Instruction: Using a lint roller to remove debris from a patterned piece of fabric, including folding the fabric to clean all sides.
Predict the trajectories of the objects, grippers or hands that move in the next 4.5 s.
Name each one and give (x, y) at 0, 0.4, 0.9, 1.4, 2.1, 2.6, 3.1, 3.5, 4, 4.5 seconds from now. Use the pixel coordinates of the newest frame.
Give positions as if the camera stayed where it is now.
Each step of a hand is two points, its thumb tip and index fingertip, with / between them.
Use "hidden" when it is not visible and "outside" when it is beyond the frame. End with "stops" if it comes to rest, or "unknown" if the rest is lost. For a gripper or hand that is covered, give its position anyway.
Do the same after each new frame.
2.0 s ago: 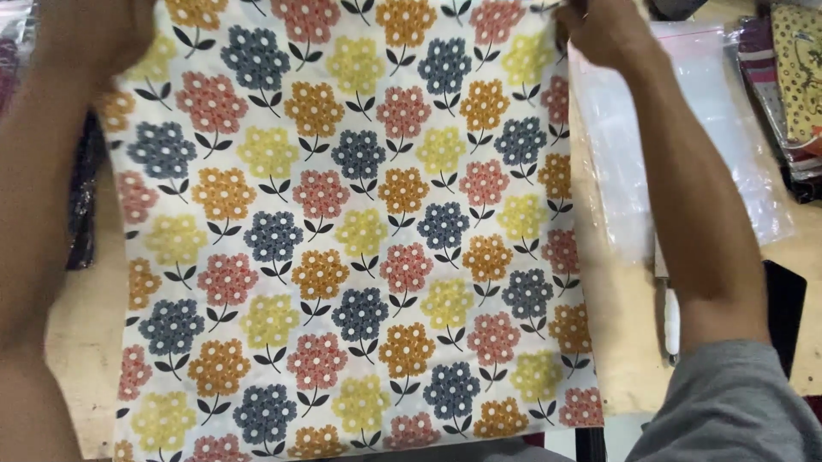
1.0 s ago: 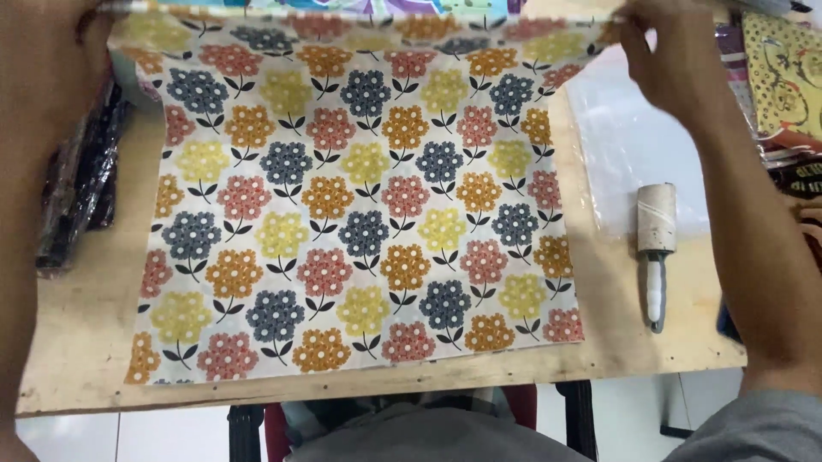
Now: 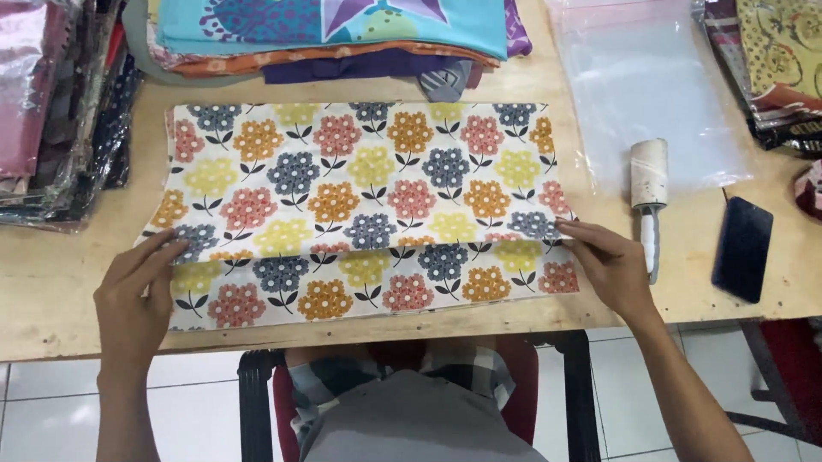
white floral patterned fabric: (365, 205) (366, 216) (363, 221) (361, 222) (363, 215) stops
left hand: (163, 263)/(184, 243) (171, 305)/(188, 281) (172, 329)/(188, 306) (164, 338)/(188, 308) (313, 150)/(279, 115) (238, 136)/(207, 108) (326, 207)/(299, 164) (252, 199)/(221, 166) (218, 201)/(191, 164) (217, 199)/(190, 163)
right hand: (572, 245)/(562, 227) (575, 283)/(565, 264) (572, 304)/(562, 287) (564, 310)/(555, 292) (447, 156)/(468, 119) (485, 138)/(521, 111) (484, 201)/(494, 165) (508, 204)/(520, 167) stops

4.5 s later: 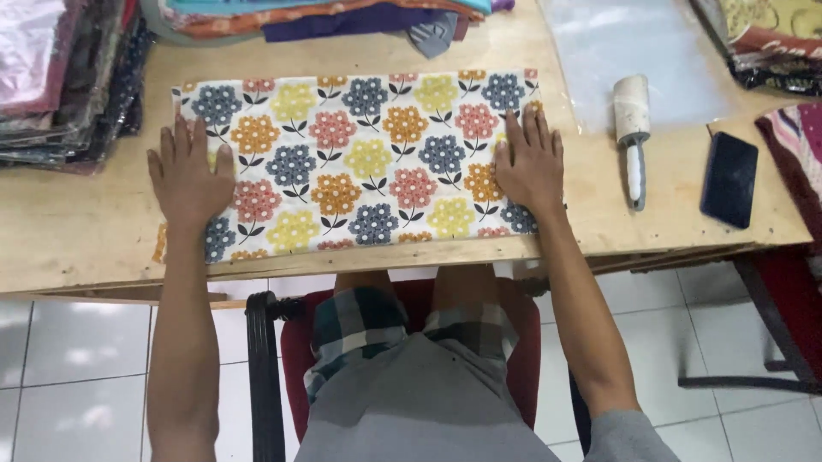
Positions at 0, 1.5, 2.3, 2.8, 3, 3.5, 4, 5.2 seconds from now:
lint roller: (633, 137) (638, 130) (630, 137) (499, 186) (388, 259) (414, 241) (479, 229) (424, 236)
left hand: (225, 149)/(199, 120) (229, 146)/(203, 118) (228, 147)/(204, 119) (233, 153)/(202, 126) (317, 195)/(297, 151) (344, 222)/(320, 162) (346, 221)/(321, 159) (390, 222)/(376, 162)
right hand: (499, 144)/(509, 110) (627, 171)/(644, 173) (626, 160)/(629, 173) (493, 239)/(497, 231) (399, 297)/(408, 297) (423, 283)/(428, 287) (484, 266)/(487, 271) (433, 272)/(443, 283)

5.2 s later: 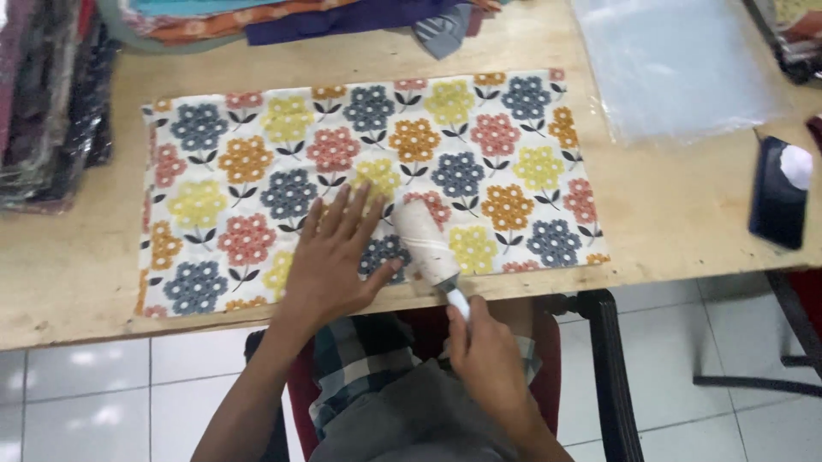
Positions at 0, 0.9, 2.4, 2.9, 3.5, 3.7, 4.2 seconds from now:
lint roller: (438, 268) (603, 228) (544, 210) (417, 150) (564, 120) (583, 115) (405, 141)
left hand: (400, 260)/(383, 191) (402, 263)/(383, 195) (415, 231)/(398, 186) (375, 126)/(351, 85) stops
right hand: (450, 312)/(461, 322) (595, 263)/(594, 284) (537, 251)/(545, 265) (418, 185)/(434, 201) (555, 145)/(571, 167) (573, 145)/(586, 164) (414, 175)/(430, 194)

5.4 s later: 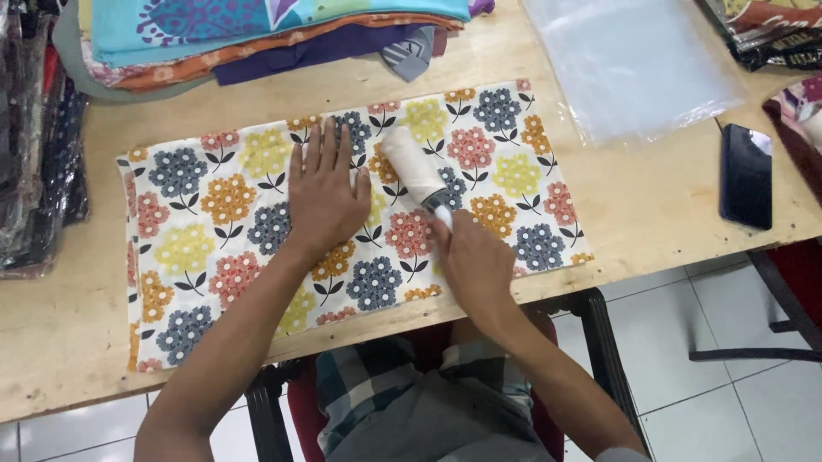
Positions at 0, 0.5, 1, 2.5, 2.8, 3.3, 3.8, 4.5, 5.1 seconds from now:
lint roller: (426, 187) (554, 148) (416, 206) (467, 259) (565, 232) (473, 270) (605, 242) (368, 258) (372, 258)
left hand: (366, 169)/(349, 127) (365, 169)/(349, 127) (366, 175)/(352, 134) (408, 265)/(380, 202) (409, 266)/(380, 201) (409, 267)/(379, 201) (406, 268)/(376, 203) (377, 284)/(383, 288) (384, 289)/(374, 293)
right hand: (437, 225)/(457, 242) (552, 178)/(567, 198) (430, 241)/(446, 257) (477, 297)/(489, 303) (566, 263)/(571, 285) (492, 307)/(504, 317) (601, 274)/(602, 293) (403, 305)/(398, 313) (456, 100)/(462, 69)

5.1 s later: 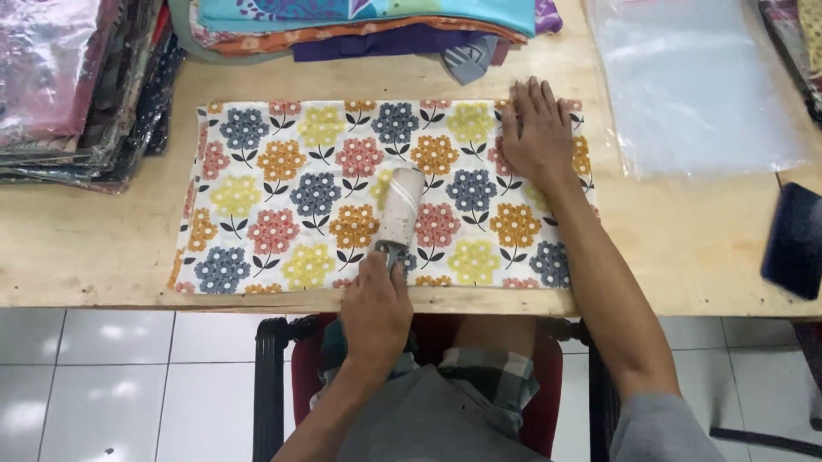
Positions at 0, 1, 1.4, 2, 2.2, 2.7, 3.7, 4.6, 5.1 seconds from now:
lint roller: (394, 236) (221, 234) (197, 240) (326, 262) (250, 264) (205, 239) (203, 165) (364, 135) (199, 134)
left hand: (399, 267)/(389, 270) (233, 262)/(219, 276) (212, 265)/(200, 274) (331, 295)/(317, 302) (260, 291)/(249, 302) (220, 260)/(214, 262) (211, 188)/(196, 185) (365, 157)/(347, 147) (204, 155)/(187, 151)

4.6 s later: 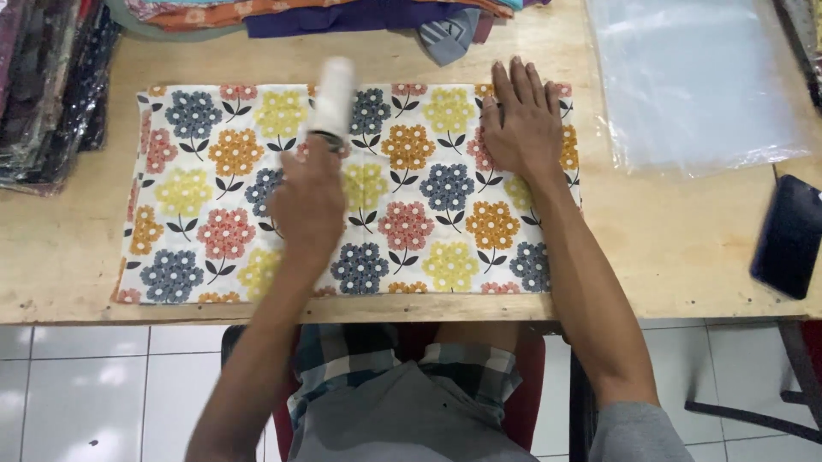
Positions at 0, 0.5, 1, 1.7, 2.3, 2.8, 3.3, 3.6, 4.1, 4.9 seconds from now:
white floral patterned fabric: (356, 189) (356, 189) (356, 189) (356, 189) (356, 189) (356, 189) (356, 189) (356, 189) (348, 197) (393, 204)
lint roller: (326, 130) (137, 130) (381, 184) (135, 181) (250, 144) (573, 124) (665, 143) (674, 153) stops
left hand: (330, 154)/(309, 143) (147, 154)/(126, 149) (374, 216)/(361, 206) (149, 206)/(136, 216) (278, 196)/(263, 184) (540, 195)/(545, 166) (515, 158)/(505, 111) (524, 127)/(512, 95) (546, 97)/(536, 98) outside
right hand: (485, 96)/(496, 60) (485, 96)/(495, 60) (487, 94)/(496, 59) (488, 94)/(499, 58) (510, 68)/(502, 53) (550, 142)/(534, 164) (652, 161)/(674, 165) (606, 219)/(629, 208) (567, 254)/(584, 255) (618, 220)/(634, 201)

